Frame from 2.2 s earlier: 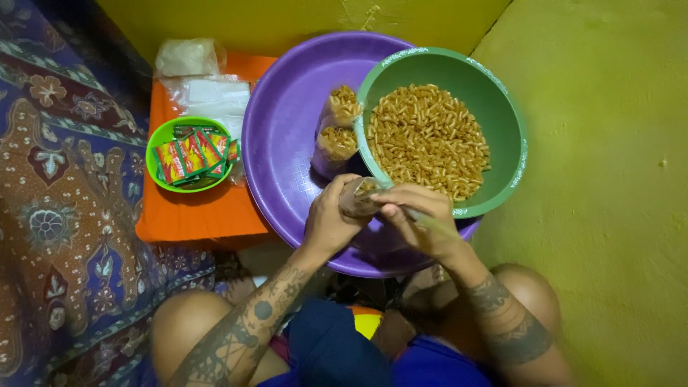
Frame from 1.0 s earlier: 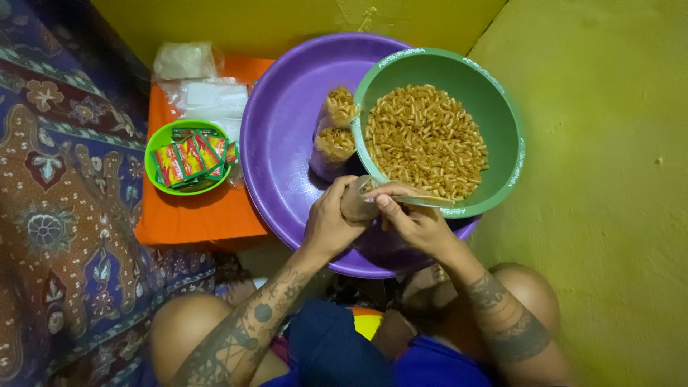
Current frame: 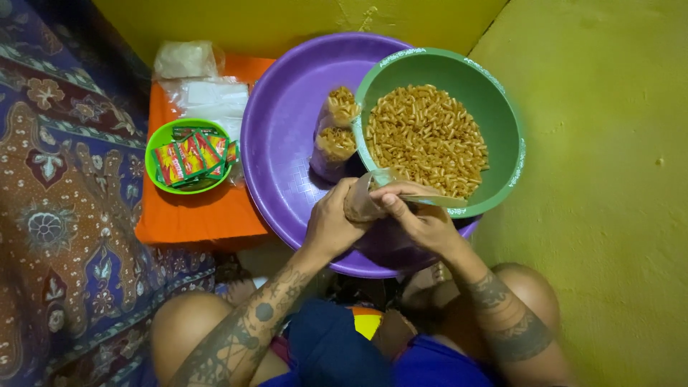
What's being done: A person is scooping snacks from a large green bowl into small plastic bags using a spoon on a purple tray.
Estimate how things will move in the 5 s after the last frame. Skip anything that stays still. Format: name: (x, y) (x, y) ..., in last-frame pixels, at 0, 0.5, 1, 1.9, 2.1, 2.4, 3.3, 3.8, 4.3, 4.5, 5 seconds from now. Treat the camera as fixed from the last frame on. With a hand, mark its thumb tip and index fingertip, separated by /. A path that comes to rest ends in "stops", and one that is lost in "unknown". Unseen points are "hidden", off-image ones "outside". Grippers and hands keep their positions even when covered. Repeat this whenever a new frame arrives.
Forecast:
small clear plastic bag of snacks: (365, 198) (365, 197) (364, 197) (364, 199) (365, 197) (365, 200) (367, 200) (333, 200) (249, 134) (255, 130) (251, 142)
metal spoon: (414, 198) (419, 195) (416, 198) (410, 201) (421, 199) (419, 200) (417, 199) (486, 154) (489, 134) (478, 139) (438, 147)
left hand: (371, 221)/(362, 189) (367, 218)/(361, 187) (367, 216)/(358, 187) (369, 217)/(359, 187) (368, 217)/(360, 186) (370, 219)/(361, 188) (376, 222)/(365, 191) (350, 221)/(338, 184) (283, 152)/(247, 126) (284, 151)/(254, 135) (280, 161)/(245, 135)
right hand: (382, 198)/(371, 196) (388, 191)/(377, 190) (384, 193)/(372, 193) (380, 198)/(368, 196) (386, 193)/(374, 190) (384, 194)/(373, 189) (385, 196)/(374, 198) (473, 144)/(456, 146) (489, 130)/(491, 140) (464, 138)/(470, 153) (426, 157)/(426, 167)

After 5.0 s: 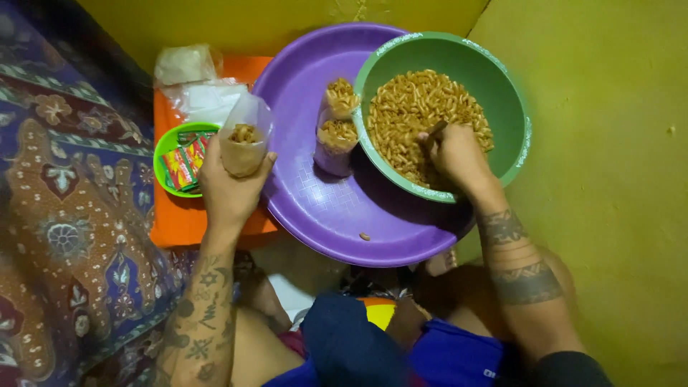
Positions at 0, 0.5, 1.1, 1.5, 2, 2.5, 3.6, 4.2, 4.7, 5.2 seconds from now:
small clear plastic bag of snacks: (245, 138) (246, 162) (338, 193) (358, 196) (351, 194) stops
metal spoon: (435, 132) (456, 116) (448, 120) (430, 145) (387, 201) (391, 202) (385, 188) stops
left hand: (275, 155)/(239, 131) (299, 189)/(269, 171) (353, 233)/(346, 199) (375, 232)/(363, 204) (365, 224)/(354, 189) (360, 214)/(347, 183) (356, 216)/(347, 187) (355, 216)/(344, 189) (360, 226)/(347, 185) (356, 224)/(346, 183)
right hand: (423, 143)/(424, 153) (442, 122)/(447, 132) (437, 121)/(431, 134) (421, 139)/(409, 154) (365, 193)/(354, 190) (362, 196)/(349, 191) (377, 190)/(374, 184) stops

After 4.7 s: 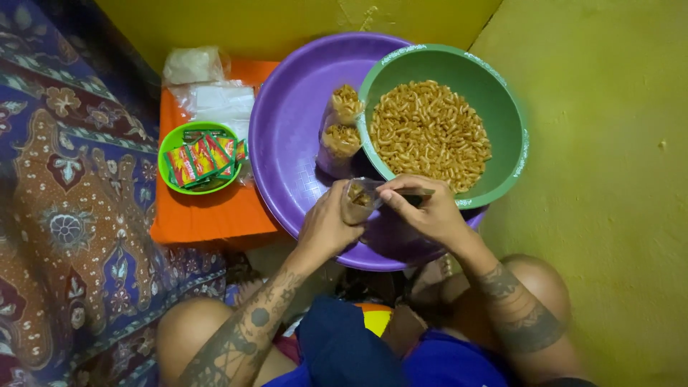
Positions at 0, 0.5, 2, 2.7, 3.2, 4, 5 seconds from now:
metal spoon: (396, 192) (394, 192) (459, 146) (444, 155) (429, 167) (389, 196) (382, 195)
left hand: (365, 231)/(354, 189) (361, 228)/(353, 187) (373, 221)/(356, 191) (376, 223)/(356, 194) (376, 225)/(355, 193) (368, 224)/(355, 190) (358, 210)/(357, 197)
right hand: (383, 194)/(381, 191) (381, 194)/(381, 193) (471, 132)/(456, 142) (458, 138)/(443, 149) (440, 152)/(426, 168) (380, 201)/(371, 195) (382, 196)/(372, 195)

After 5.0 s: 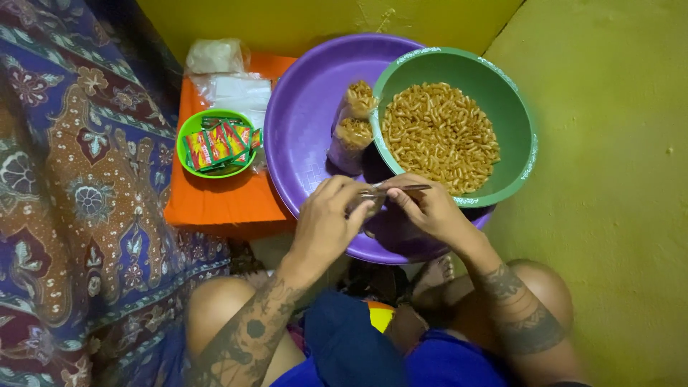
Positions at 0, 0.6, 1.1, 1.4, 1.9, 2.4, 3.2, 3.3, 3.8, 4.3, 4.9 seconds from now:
small clear plastic bag of snacks: (365, 202) (377, 199) (374, 200) (379, 197) (372, 202) (379, 203) (373, 196) stops
metal spoon: (392, 190) (399, 199) (401, 199) (406, 194) (408, 199) (416, 188) (409, 192) (410, 191) (407, 192) (404, 195) (436, 171)
left hand: (369, 204)/(369, 191) (372, 211)/(373, 206) (375, 201)/(379, 196) (382, 193)/(384, 190) (391, 210)/(374, 178) (389, 230)/(375, 180) (383, 206)/(371, 180) (380, 204)/(372, 193) (379, 229)/(363, 176) (372, 225)/(364, 181) (370, 221)/(364, 181)
right hand: (393, 192)/(382, 190) (385, 202)/(374, 195) (382, 209)/(374, 193) (391, 195)/(384, 190) (397, 194)/(387, 198) (398, 188)/(392, 190) (391, 190)/(382, 185) (391, 190)/(384, 187) (396, 190)/(387, 187) (396, 192)/(386, 192) (423, 172)/(415, 165)

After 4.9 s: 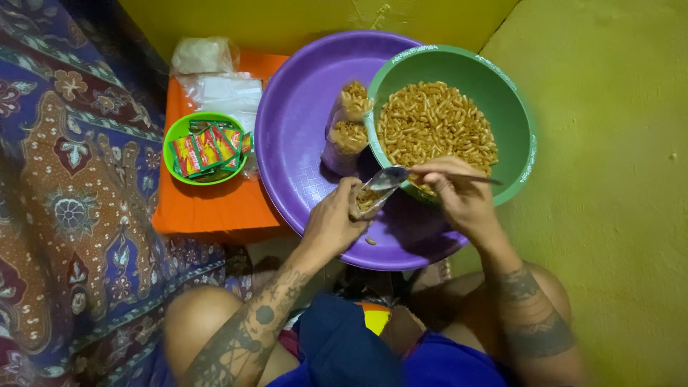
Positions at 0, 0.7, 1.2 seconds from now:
small clear plastic bag of snacks: (369, 199) (320, 176) (335, 184)
metal spoon: (433, 175) (451, 152) (455, 151)
left hand: (367, 226)/(360, 185) (337, 201)/(316, 165) (350, 212)/(329, 173)
right hand: (420, 176)/(411, 169) (444, 153)/(441, 155) (455, 146)/(443, 157)

